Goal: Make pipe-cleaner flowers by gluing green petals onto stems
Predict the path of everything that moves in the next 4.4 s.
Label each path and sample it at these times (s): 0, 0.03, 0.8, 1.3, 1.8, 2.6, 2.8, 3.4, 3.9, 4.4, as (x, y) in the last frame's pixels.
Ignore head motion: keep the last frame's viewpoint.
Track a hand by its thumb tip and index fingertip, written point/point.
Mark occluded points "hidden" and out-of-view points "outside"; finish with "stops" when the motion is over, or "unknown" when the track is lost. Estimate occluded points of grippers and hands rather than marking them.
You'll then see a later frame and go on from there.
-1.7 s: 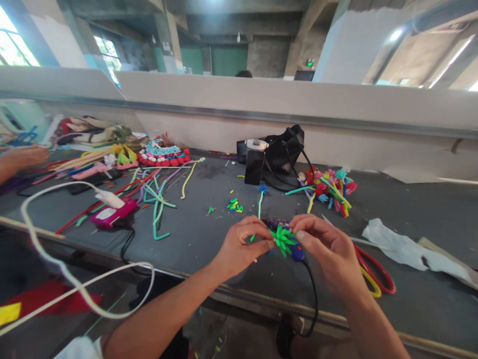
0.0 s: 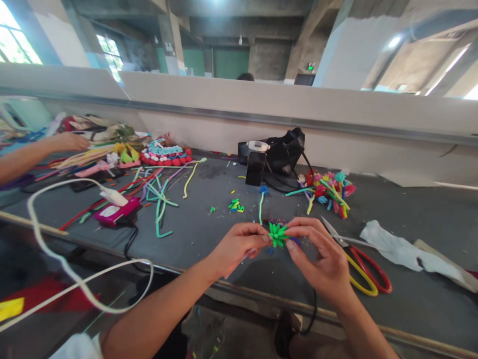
green pipe-cleaner flower with pink stem: (277, 235) (277, 235) (270, 225) (268, 222) (234, 201) (244, 204) (244, 206) (250, 210) (251, 212) (241, 209)
blue pipe-cleaner flower with mint stem: (264, 192) (264, 192) (264, 192) (264, 192) (263, 198) (262, 207) (265, 210) (274, 218) (275, 223) (264, 215)
left hand: (273, 242)/(269, 245) (273, 242)/(269, 246) (269, 235)/(264, 237) (266, 229)/(262, 233) (250, 211)/(245, 215) (264, 218)/(258, 226) (268, 222)/(260, 228) (275, 230)/(267, 237) (271, 233)/(267, 238) (264, 227)/(258, 234)
right hand: (292, 243)/(286, 239) (291, 243)/(286, 239) (300, 235)/(301, 239) (298, 234)/(296, 233) unknown

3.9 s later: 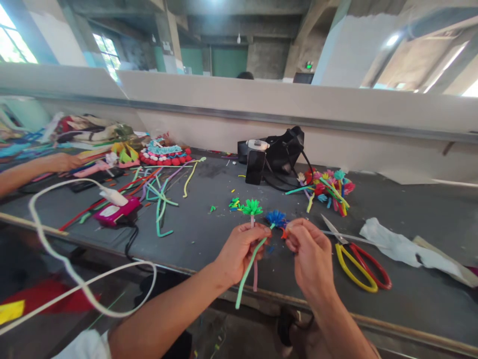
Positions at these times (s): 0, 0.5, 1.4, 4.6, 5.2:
green pipe-cleaner flower with pink stem: (252, 210) (242, 207) (255, 211) (243, 211) (249, 215)
blue pipe-cleaner flower with mint stem: (276, 220) (265, 213) (273, 223) (258, 229) (262, 237)
scissors with red and yellow handles: (348, 248) (348, 248) (348, 248) hidden (324, 267)
left hand: (272, 231)/(268, 235) (265, 225)/(259, 231) (277, 230)/(265, 239) (255, 238)/(241, 238) (257, 245)/(247, 245)
right hand: (291, 226)/(292, 234) (278, 229)/(276, 237) (279, 230)/(280, 232) unknown

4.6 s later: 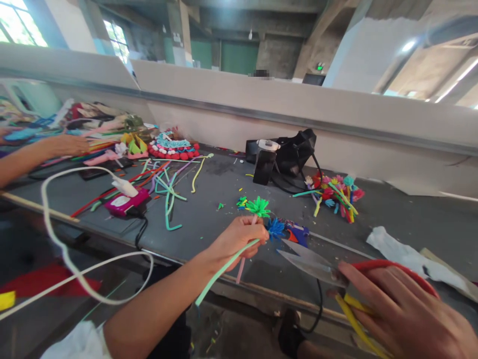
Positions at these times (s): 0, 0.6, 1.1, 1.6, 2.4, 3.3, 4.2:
green pipe-cleaner flower with pink stem: (258, 209) (264, 214) (268, 219) (270, 223) (264, 214) (261, 212) (280, 240)
blue pipe-cleaner flower with mint stem: (275, 229) (278, 237) (280, 244) (278, 250) (279, 236) (279, 234) (238, 283)
scissors with red and yellow handles: hidden (336, 271) (337, 274) (339, 278) (334, 277) (334, 279) (309, 234)
left hand: (270, 237)/(255, 236) (271, 245)/(261, 243) (271, 252)/(260, 247) (274, 253)/(261, 249) (270, 240)/(259, 242) (272, 239)/(261, 242) (281, 258)/(272, 259)

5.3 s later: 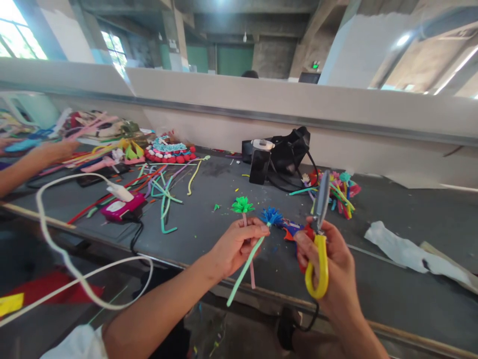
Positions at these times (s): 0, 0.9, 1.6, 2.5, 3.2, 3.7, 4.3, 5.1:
green pipe-cleaner flower with pink stem: (243, 207) (233, 207) (225, 207) (219, 209) (220, 209) stops
blue pipe-cleaner flower with mint stem: (270, 219) (264, 215) (265, 217) (261, 224) stops
scissors with red and yellow handles: (317, 234) (310, 230) (305, 264) (305, 271) (303, 273) (302, 273) (300, 274) (302, 278)
left hand: (269, 232)/(261, 235) (266, 229)/(257, 232) (262, 226)/(256, 222) (253, 227)/(251, 222) (255, 228)/(252, 224) (256, 228)/(253, 227) stops
right hand: (298, 235)/(308, 224) (295, 236)/(301, 225) (297, 272)/(301, 257) (298, 282)/(302, 263) (296, 286)/(298, 265) (295, 288)/(298, 267) (294, 288)/(295, 268) (296, 292)/(293, 272)

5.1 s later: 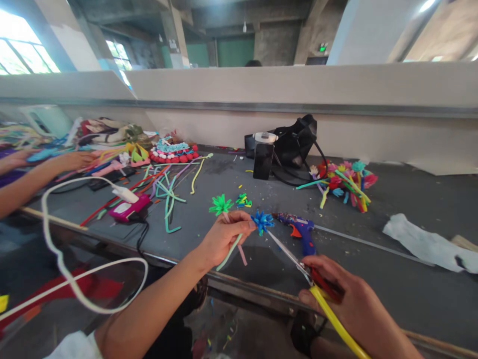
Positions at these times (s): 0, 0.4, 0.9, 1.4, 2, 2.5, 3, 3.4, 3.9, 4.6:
green pipe-cleaner flower with pink stem: (222, 207) (222, 207) (221, 208) (221, 208) (219, 210) (219, 211) (220, 207) (231, 207) (235, 209) (237, 209)
scissors with red and yellow handles: (310, 278) (310, 279) (311, 280) (311, 280) (311, 282) (311, 281) (316, 277) (315, 265) (313, 264) (313, 268)
left hand: (256, 226)/(252, 228) (255, 226)/(252, 227) (256, 225)/(253, 224) (256, 225)/(254, 225) (256, 228)/(254, 228) (256, 228)/(253, 229) (252, 226)/(248, 228) (250, 230)/(240, 232) (251, 233)/(239, 236) (250, 236)/(240, 235)
right hand: (303, 293)/(300, 271) (304, 293)/(300, 271) (304, 294)/(301, 272) (304, 294)/(300, 274) (305, 300)/(300, 277) (305, 301)/(299, 277) (306, 287)/(306, 272) (325, 278)/(315, 254) (328, 277)/(313, 256) (325, 282)/(313, 259)

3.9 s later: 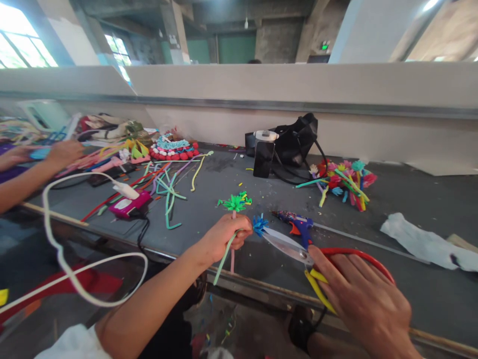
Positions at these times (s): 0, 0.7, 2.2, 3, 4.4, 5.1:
green pipe-cleaner flower with pink stem: (235, 205) (237, 206) (220, 218) stops
scissors with red and yellow handles: (311, 260) (311, 264) (308, 277) (307, 273) (310, 276) (309, 278)
left hand: (251, 230)/(239, 232) (249, 233)/(240, 231) (255, 228)/(255, 230) stops
right hand: (325, 272)/(311, 252) (322, 278)/(311, 255) (303, 289)/(301, 269) (302, 284)/(302, 266) (306, 290)/(305, 269) (303, 288)/(303, 271)

